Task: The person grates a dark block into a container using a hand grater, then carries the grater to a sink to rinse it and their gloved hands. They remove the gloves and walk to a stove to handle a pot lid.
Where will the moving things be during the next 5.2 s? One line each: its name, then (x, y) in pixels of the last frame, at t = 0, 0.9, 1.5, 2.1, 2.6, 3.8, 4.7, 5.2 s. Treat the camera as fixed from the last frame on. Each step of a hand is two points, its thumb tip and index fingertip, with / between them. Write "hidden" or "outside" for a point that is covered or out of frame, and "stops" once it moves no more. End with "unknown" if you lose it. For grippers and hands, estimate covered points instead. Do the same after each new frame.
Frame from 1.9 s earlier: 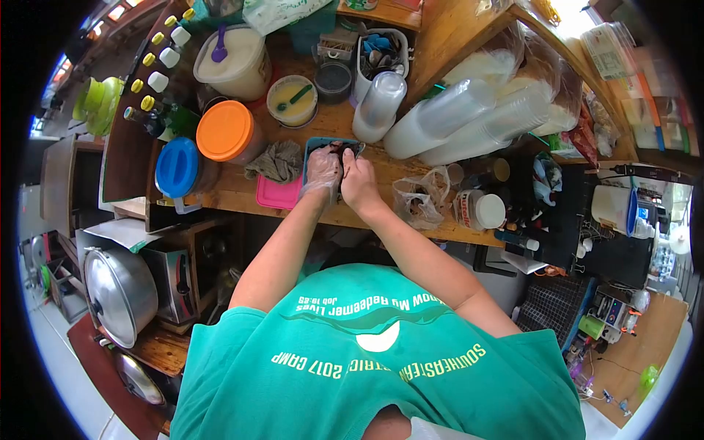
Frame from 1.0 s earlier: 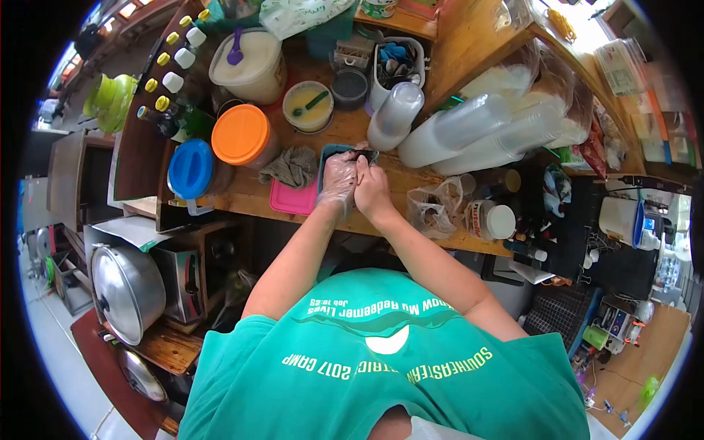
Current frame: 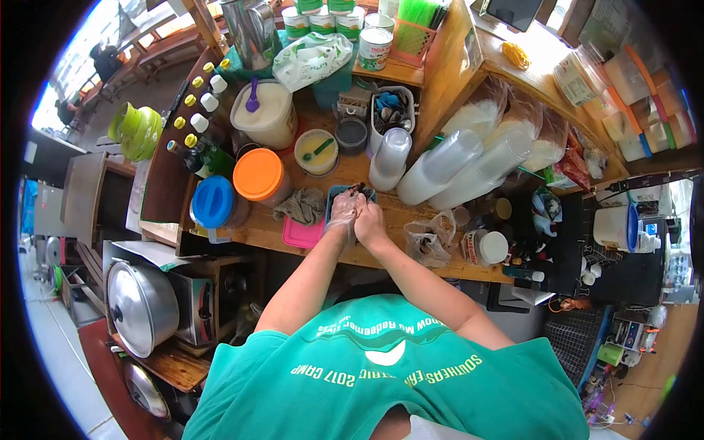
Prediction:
flat metal hand grater: (359, 189) (361, 191) (363, 194) (363, 192) (360, 203) (359, 196) (355, 202) (353, 206)
left hand: (360, 190)/(360, 187) (348, 195)/(357, 190) (351, 200)/(358, 190) (353, 188)/(363, 192) (357, 190)/(359, 191) (353, 198)/(355, 194) (356, 207)/(356, 193) (336, 194)/(357, 196)

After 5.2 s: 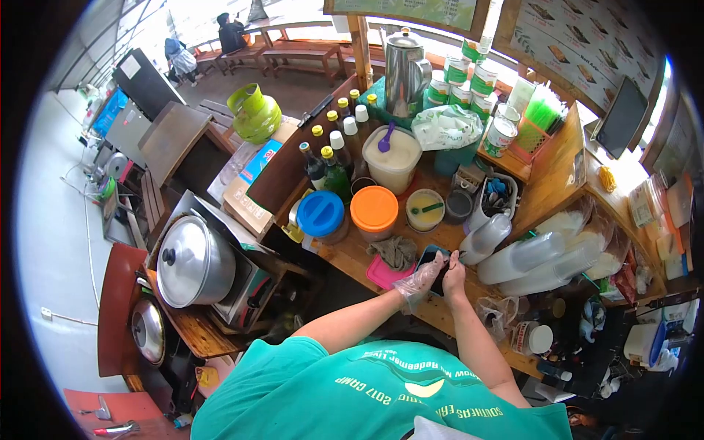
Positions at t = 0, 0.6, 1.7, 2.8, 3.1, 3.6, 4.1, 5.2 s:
flat metal hand grater: (445, 267) (450, 261) (449, 260) (458, 263) (456, 264) (455, 261) (461, 261) (451, 275)
left hand: (439, 253)/(452, 260) (448, 268)/(452, 260) (450, 263)/(456, 262) (463, 268)/(459, 261) (455, 264)/(452, 259) (454, 257)/(456, 262) (458, 264)/(458, 264) (458, 257)/(447, 259)

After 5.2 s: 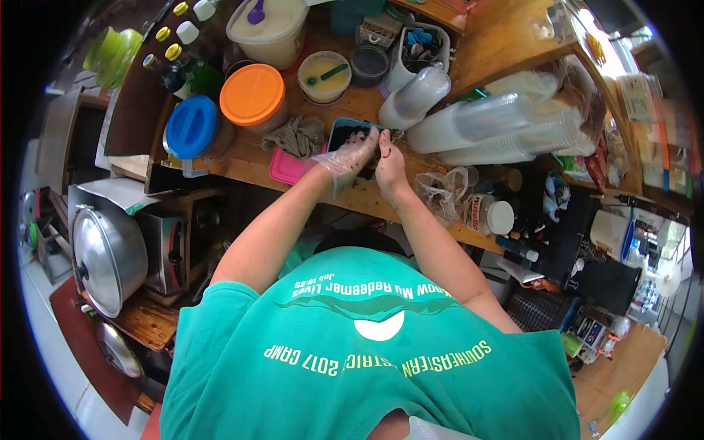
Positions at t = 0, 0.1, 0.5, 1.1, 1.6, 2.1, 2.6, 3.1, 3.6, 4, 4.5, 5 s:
flat metal hand grater: (375, 154) (369, 148) (370, 147) (376, 144) (376, 143) (374, 138) (373, 139) (375, 136) (372, 134) (374, 136) (375, 145) (375, 148)
left hand: (380, 129)/(366, 132) (377, 122)/(365, 137) (372, 135)/(360, 145) (349, 163)/(346, 149) (351, 165)/(349, 131) (364, 150)/(361, 144) (365, 152)/(373, 140) (363, 143)/(364, 141) (366, 143)/(365, 141) (369, 144)/(365, 142) (368, 145)/(363, 141) (360, 147)/(360, 143)

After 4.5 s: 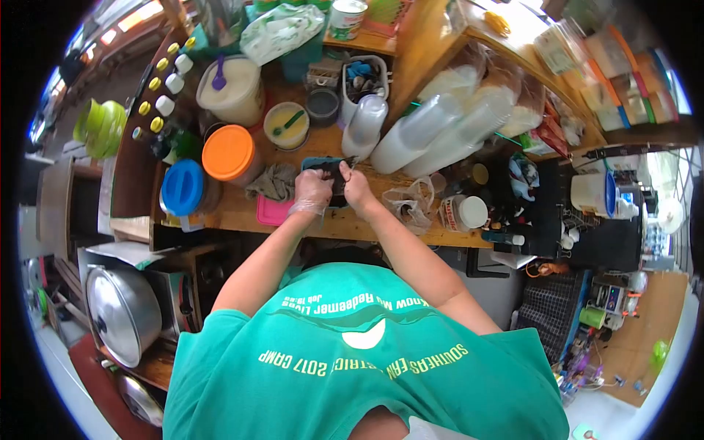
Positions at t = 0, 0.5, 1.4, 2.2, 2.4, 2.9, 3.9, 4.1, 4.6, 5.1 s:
flat metal hand grater: (340, 176) (339, 178) (337, 178) (336, 177) (340, 175) (336, 180) (335, 179) (338, 180) (319, 167) (325, 170)
left hand: (333, 177)/(328, 174) (326, 180)/(325, 176) (317, 185)/(320, 180) (323, 193)/(328, 168) (329, 188)/(333, 166) (326, 184)/(329, 164) (324, 201)/(331, 167) (331, 199)/(337, 167) (315, 177)/(315, 162) (312, 172)/(316, 158)
right hand: (342, 159)/(331, 176) (343, 158)/(331, 177) (343, 157)/(329, 171) (352, 148)/(323, 167) (349, 150)/(323, 165) (344, 154)/(319, 165) (345, 155)/(325, 175) (339, 154)/(322, 174) (341, 146)/(325, 166) (340, 168)/(344, 182)

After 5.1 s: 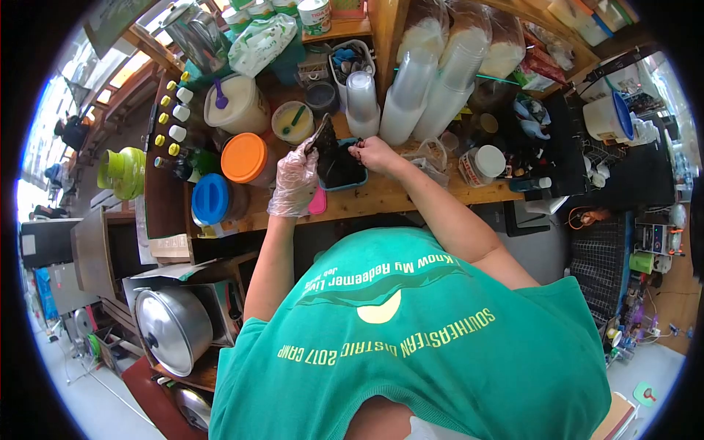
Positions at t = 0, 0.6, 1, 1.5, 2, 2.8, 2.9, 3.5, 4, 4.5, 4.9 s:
left hand: (315, 151)/(316, 138) (312, 149)/(314, 138) (310, 150)/(315, 138) (327, 148)/(324, 140) (331, 147)/(327, 142) (330, 163)/(325, 157) (331, 163)/(326, 158) (333, 144)/(328, 136) (334, 143)/(326, 135) (321, 148)/(322, 145) (315, 147)/(317, 143)
right hand: (347, 146)/(354, 158) (352, 144)/(355, 143) (341, 140)/(348, 135) (346, 139)/(350, 137) (350, 138)/(353, 137) (350, 137)/(353, 134) (351, 137)/(355, 134) (352, 137)/(355, 135) (349, 139)/(351, 136) (348, 140)/(349, 137) (344, 145)/(348, 141)

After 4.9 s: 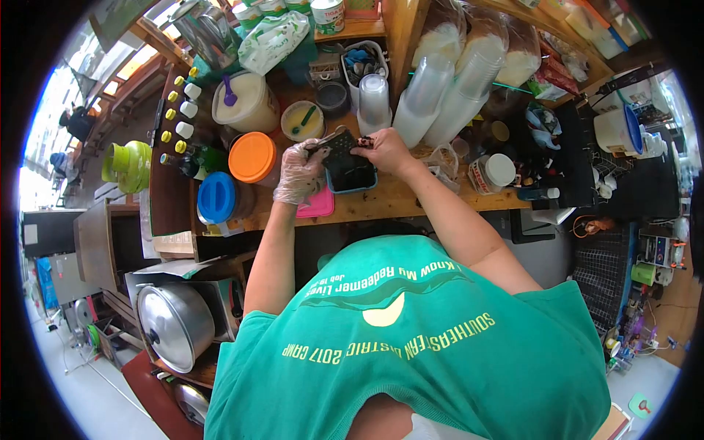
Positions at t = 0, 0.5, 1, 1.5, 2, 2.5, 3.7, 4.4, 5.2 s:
flat metal hand grater: (338, 148) (327, 147) (334, 147) (333, 148) (324, 140) (328, 146) (347, 147) (352, 137) (351, 132)
left hand: (326, 150)/(328, 147) (306, 144)/(308, 138) (315, 146)/(315, 142) (319, 145)/(318, 139) (307, 140)/(306, 136) (314, 146)/(314, 139) (332, 141)/(329, 136) (342, 159)/(338, 154) (348, 156)/(339, 145)
right hand: (356, 149)/(359, 145) (355, 162)/(361, 158) (353, 171)/(354, 167) (360, 143)/(357, 149) (361, 162)/(361, 154) (352, 180)/(355, 165) (362, 143)/(364, 140) (370, 134)/(370, 130) (369, 130)/(371, 128)

